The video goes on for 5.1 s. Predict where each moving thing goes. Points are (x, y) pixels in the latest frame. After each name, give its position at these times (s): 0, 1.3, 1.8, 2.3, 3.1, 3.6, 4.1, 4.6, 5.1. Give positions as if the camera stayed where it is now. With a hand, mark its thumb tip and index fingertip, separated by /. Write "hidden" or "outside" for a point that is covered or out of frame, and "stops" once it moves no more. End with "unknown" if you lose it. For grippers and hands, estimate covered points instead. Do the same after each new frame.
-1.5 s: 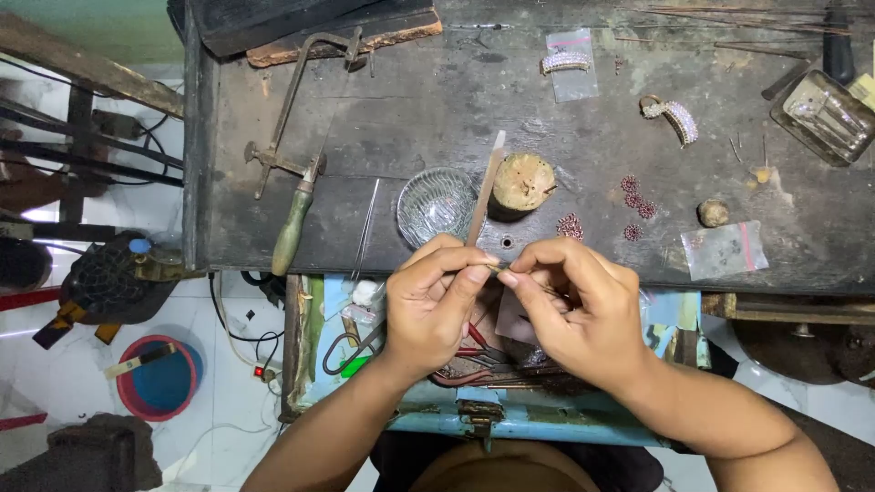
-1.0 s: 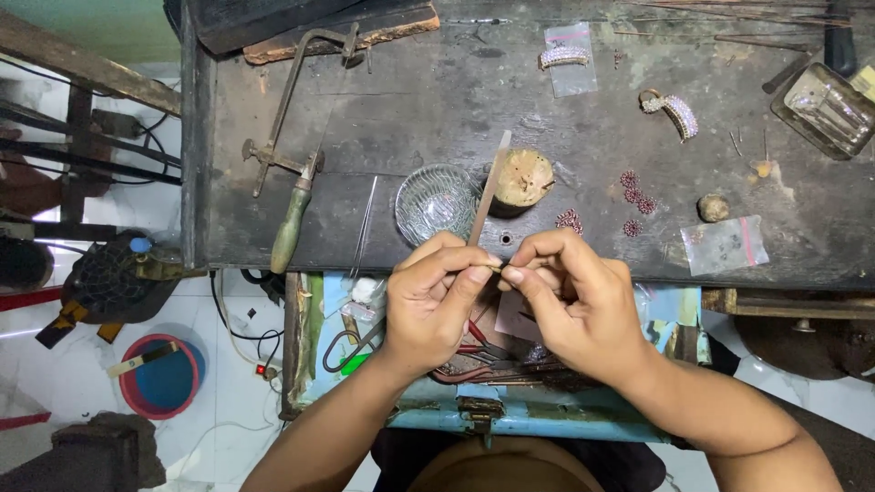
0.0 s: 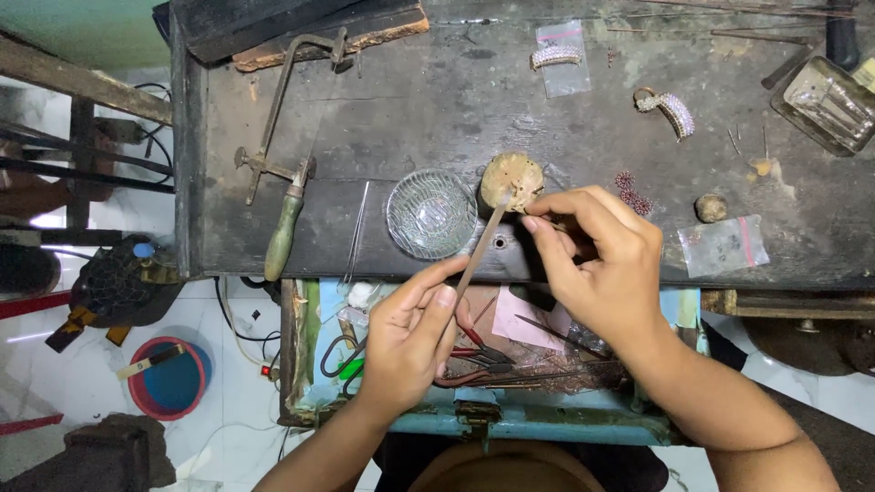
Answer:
flat metal file: (473, 264) (475, 259) (478, 259) (479, 260) (473, 269) (479, 271) (483, 267) (491, 251) (500, 235)
left hand: (448, 293)/(465, 259) (454, 288)/(473, 263) (455, 289)/(474, 264) (456, 292)/(476, 269) (451, 299)/(468, 267) (458, 306)/(470, 268) (463, 304)/(473, 268) (475, 288)/(486, 254) (482, 276)/(499, 244)

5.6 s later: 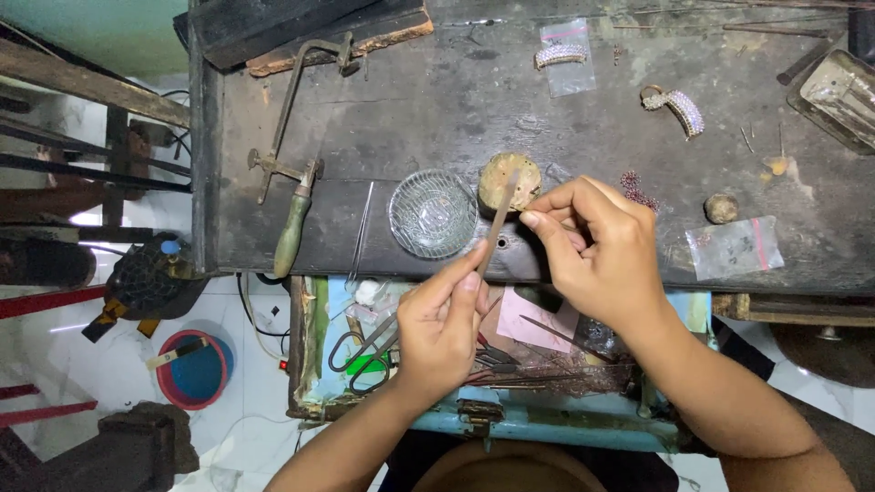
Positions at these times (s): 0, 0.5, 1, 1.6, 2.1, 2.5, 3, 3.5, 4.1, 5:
flat metal file: (492, 239) (485, 253) (478, 262) (484, 256) (491, 234) (500, 226) (477, 223) (458, 221) (391, 196) (472, 252)
thin metal rod: (522, 210) (525, 210) (528, 207) (528, 204) (530, 204) (530, 201) (492, 269) (479, 271) (519, 231) (518, 214)
left hand: (474, 278)/(490, 247) (466, 288)/(485, 260) (457, 298)/(471, 267) (473, 291)/(487, 268) (475, 269)/(492, 244) (483, 264)/(500, 238) (482, 269)/(488, 263) (465, 265)/(469, 263) (404, 225)/(410, 203) (449, 289)/(466, 260)
right hand: (534, 209)/(535, 213) (533, 207)/(535, 213) (533, 208)/(532, 220) (529, 214)/(531, 226) (530, 211)/(527, 231) (530, 205)/(526, 240) (503, 257)/(508, 287) (490, 272)/(488, 288) (535, 232)/(522, 234) (523, 219)/(524, 221)

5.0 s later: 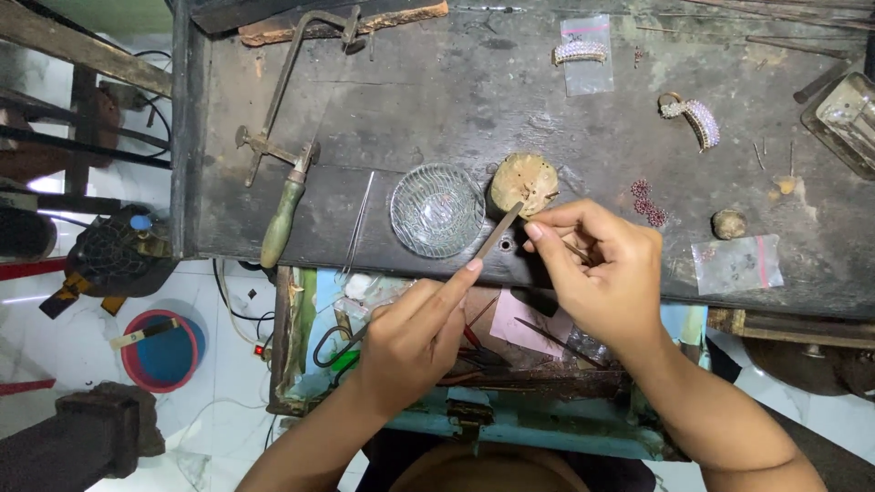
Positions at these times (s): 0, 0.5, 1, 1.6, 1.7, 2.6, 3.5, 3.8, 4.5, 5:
flat metal file: (479, 257) (479, 256) (487, 245) (502, 211) (494, 227) (507, 222) (497, 239) (502, 222) (490, 250) (488, 243)
left hand: (451, 294)/(472, 266) (453, 290)/(476, 263) (461, 282)/(489, 253) (469, 255)/(501, 223) (464, 272)/(492, 242) (477, 263)/(510, 234) (467, 276)/(497, 246) (472, 263)/(503, 235) (464, 287)/(489, 258) (464, 281)/(489, 253)

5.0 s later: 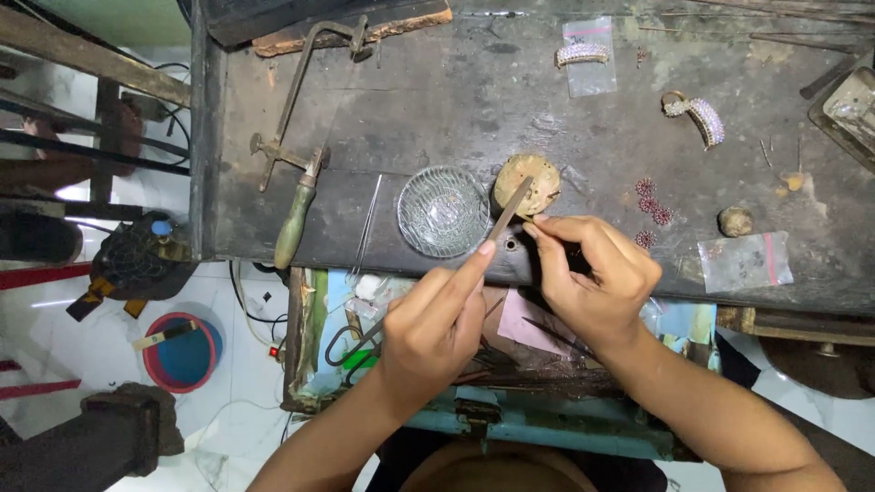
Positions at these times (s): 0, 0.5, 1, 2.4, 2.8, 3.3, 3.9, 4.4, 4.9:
flat metal file: (491, 239) (496, 244) (489, 247) (495, 236) (493, 207) (495, 235) (506, 199) (415, 204) (431, 211)
thin metal rod: (529, 220) (528, 220) (526, 219) (526, 220) (524, 221) (526, 220) (526, 220) (653, 196) (611, 255)
left hand: (468, 277)/(492, 249) (472, 281)/(494, 252) (465, 284)/(484, 255) (473, 272)/(495, 246) (471, 253)/(493, 220) (478, 273)/(495, 243) (491, 248)/(505, 216) (412, 248)/(394, 204) (423, 258)/(413, 217)
right hand: (537, 220)/(537, 234) (537, 220)/(536, 234) (542, 217)/(538, 229) (531, 220)/(532, 236) (537, 216)/(531, 235) (534, 218)/(532, 232) (534, 219)/(530, 229) (662, 199)/(662, 198) (605, 256)/(599, 242)

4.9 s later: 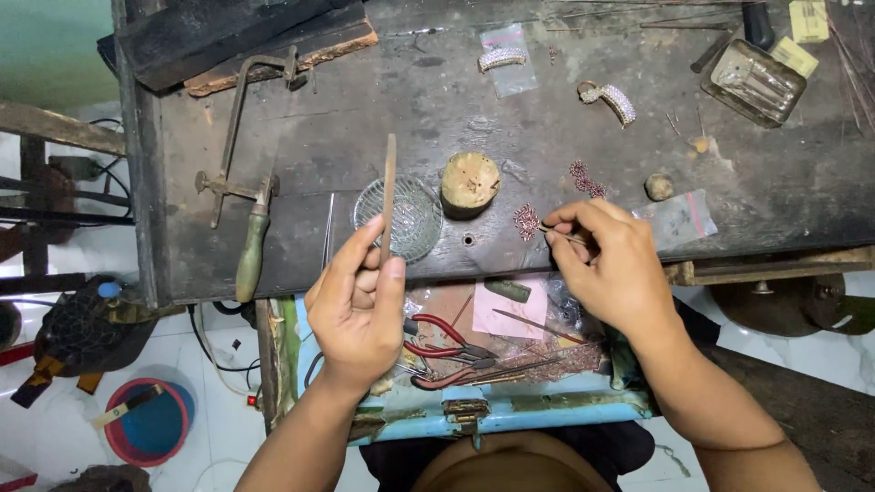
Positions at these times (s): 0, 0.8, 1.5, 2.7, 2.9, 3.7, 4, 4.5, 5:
flat metal file: (387, 216) (417, 228) (443, 232) (422, 223) (408, 231) (451, 267) (450, 262) (459, 240) (465, 219)
thin metal rod: (561, 234) (555, 231) (468, 272) (450, 264) (468, 222) (484, 204) stops
left hand: (387, 262)/(370, 225) (418, 267)/(418, 235) (466, 279)/(461, 258) (443, 270)/(439, 248) (402, 268)/(398, 219) (431, 300)/(443, 262) (431, 297)/(445, 261) (445, 281)/(453, 243) (453, 260)/(460, 223)
right hand: (556, 236)/(548, 223) (556, 236)/(545, 223) (490, 275)/(474, 274) (464, 256)/(460, 259) (484, 221)/(474, 218) (494, 205)/(488, 200) stops

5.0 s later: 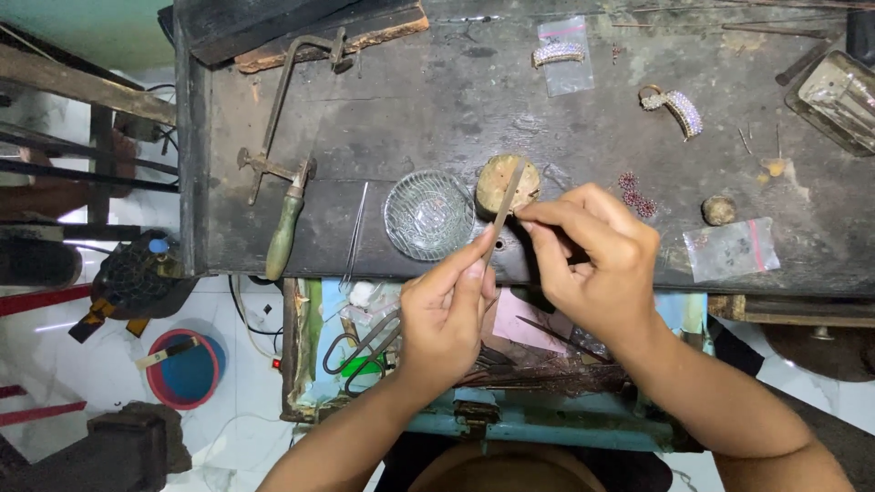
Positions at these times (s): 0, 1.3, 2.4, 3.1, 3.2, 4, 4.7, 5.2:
flat metal file: (496, 227) (480, 256) (488, 240) (487, 259) (493, 247) (483, 266) (478, 258) (455, 213)
thin metal rod: (517, 216) (554, 230) (555, 235) (558, 237) (556, 238) (557, 236) (524, 216) (504, 269)
left hand: (478, 268)/(490, 230) (460, 296)/(473, 259) (469, 279)/(481, 250) (469, 291)/(481, 267) (472, 280)/(486, 257) (460, 302)/(476, 276) (459, 289)/(472, 254) (479, 271)/(477, 245)
right hand: (535, 214)/(523, 212) (525, 216)/(532, 218) (527, 219)/(534, 221) (530, 217)/(533, 222) (531, 219)/(533, 224) (530, 218)/(531, 221) (526, 217)/(534, 223) (515, 258)/(509, 265)

